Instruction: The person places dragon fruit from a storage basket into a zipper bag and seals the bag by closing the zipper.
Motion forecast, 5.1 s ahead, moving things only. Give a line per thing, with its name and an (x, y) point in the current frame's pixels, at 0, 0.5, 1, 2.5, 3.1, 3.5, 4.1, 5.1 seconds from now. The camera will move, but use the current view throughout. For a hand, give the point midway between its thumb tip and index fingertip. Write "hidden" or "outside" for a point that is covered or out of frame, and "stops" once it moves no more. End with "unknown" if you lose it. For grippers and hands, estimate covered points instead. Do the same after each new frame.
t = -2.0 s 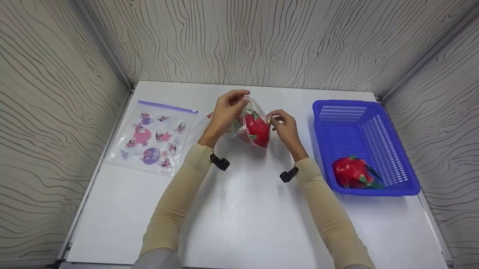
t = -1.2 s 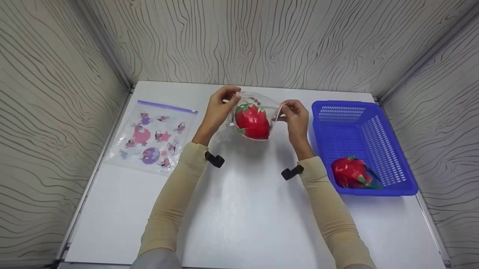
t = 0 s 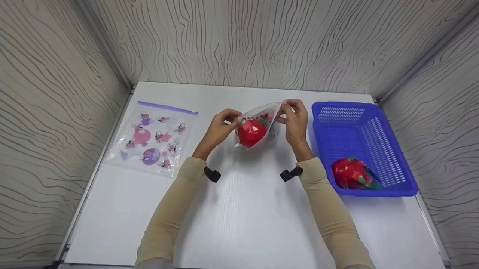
clear pink-zipper bag of dragon fruit: (257, 126) (258, 127) (259, 127) (255, 136) (257, 141) (257, 140) (258, 143) (255, 145)
left hand: (246, 125) (243, 149) (245, 150) (238, 125) (242, 130) (244, 135) (245, 139) (236, 132)
right hand: (289, 110) (290, 111) (292, 111) (307, 115) (297, 116) (296, 118) (293, 123) (296, 123)

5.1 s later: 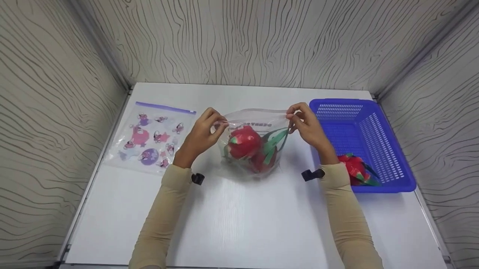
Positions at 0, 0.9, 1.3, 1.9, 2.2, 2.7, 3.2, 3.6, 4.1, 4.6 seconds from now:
clear pink-zipper bag of dragon fruit: (252, 143) (256, 133) (257, 135) (257, 136) (259, 134) stops
left hand: (233, 131) (229, 122) (230, 118) (228, 119) (227, 119) (232, 120) (234, 116) (235, 119) (237, 119) (241, 120)
right hand: (293, 120) (306, 115) (309, 114) (308, 115) (310, 116) (313, 117) (316, 118) (311, 114) (304, 109) (302, 107)

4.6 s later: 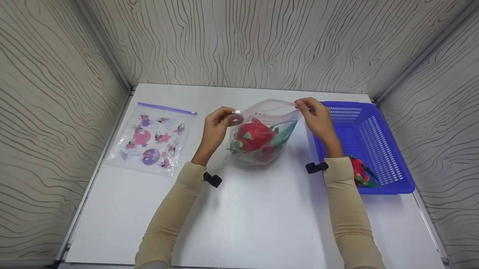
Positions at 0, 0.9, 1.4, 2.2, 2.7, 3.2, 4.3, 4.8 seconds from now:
left hand: (243, 121) (252, 122) stops
right hand: (303, 109) (303, 108) (285, 105) (257, 119) stops

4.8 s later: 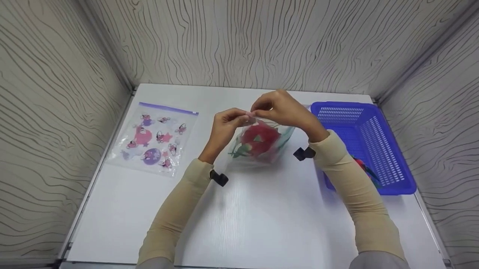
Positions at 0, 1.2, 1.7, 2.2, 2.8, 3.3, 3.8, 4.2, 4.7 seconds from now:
left hand: (255, 122) (248, 121) (242, 119) (237, 119) (229, 118) (224, 118) stops
right hand: (258, 120) (263, 121) (268, 120) (271, 121) (273, 120) (276, 121) (279, 120) (282, 120) (289, 120)

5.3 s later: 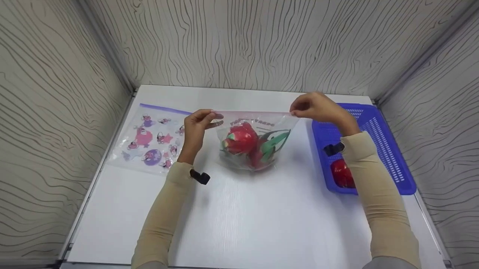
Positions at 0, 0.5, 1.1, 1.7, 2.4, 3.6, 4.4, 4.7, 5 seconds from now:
left hand: (222, 120) (221, 120) (220, 119) (226, 128) (238, 144) (244, 147) stops
right hand: (298, 120) (300, 120) (300, 120) (297, 121) (297, 122) (298, 119) (283, 154) (277, 156) (276, 158)

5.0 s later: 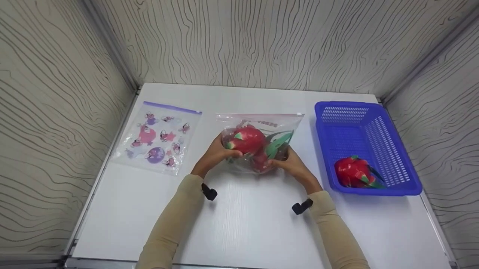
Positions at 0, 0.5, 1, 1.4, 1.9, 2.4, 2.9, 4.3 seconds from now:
clear pink-zipper bag of dragon fruit: (257, 142) (254, 139) (253, 138) (254, 136) (256, 128) (259, 124) (261, 119) (262, 118)
left hand: (244, 147) (238, 140) (241, 140) (242, 140) (244, 134) (248, 131) (249, 124) (250, 124)
right hand: (279, 157) (276, 153) (276, 154) (279, 150) (281, 143) (282, 139) (284, 132) (287, 127)

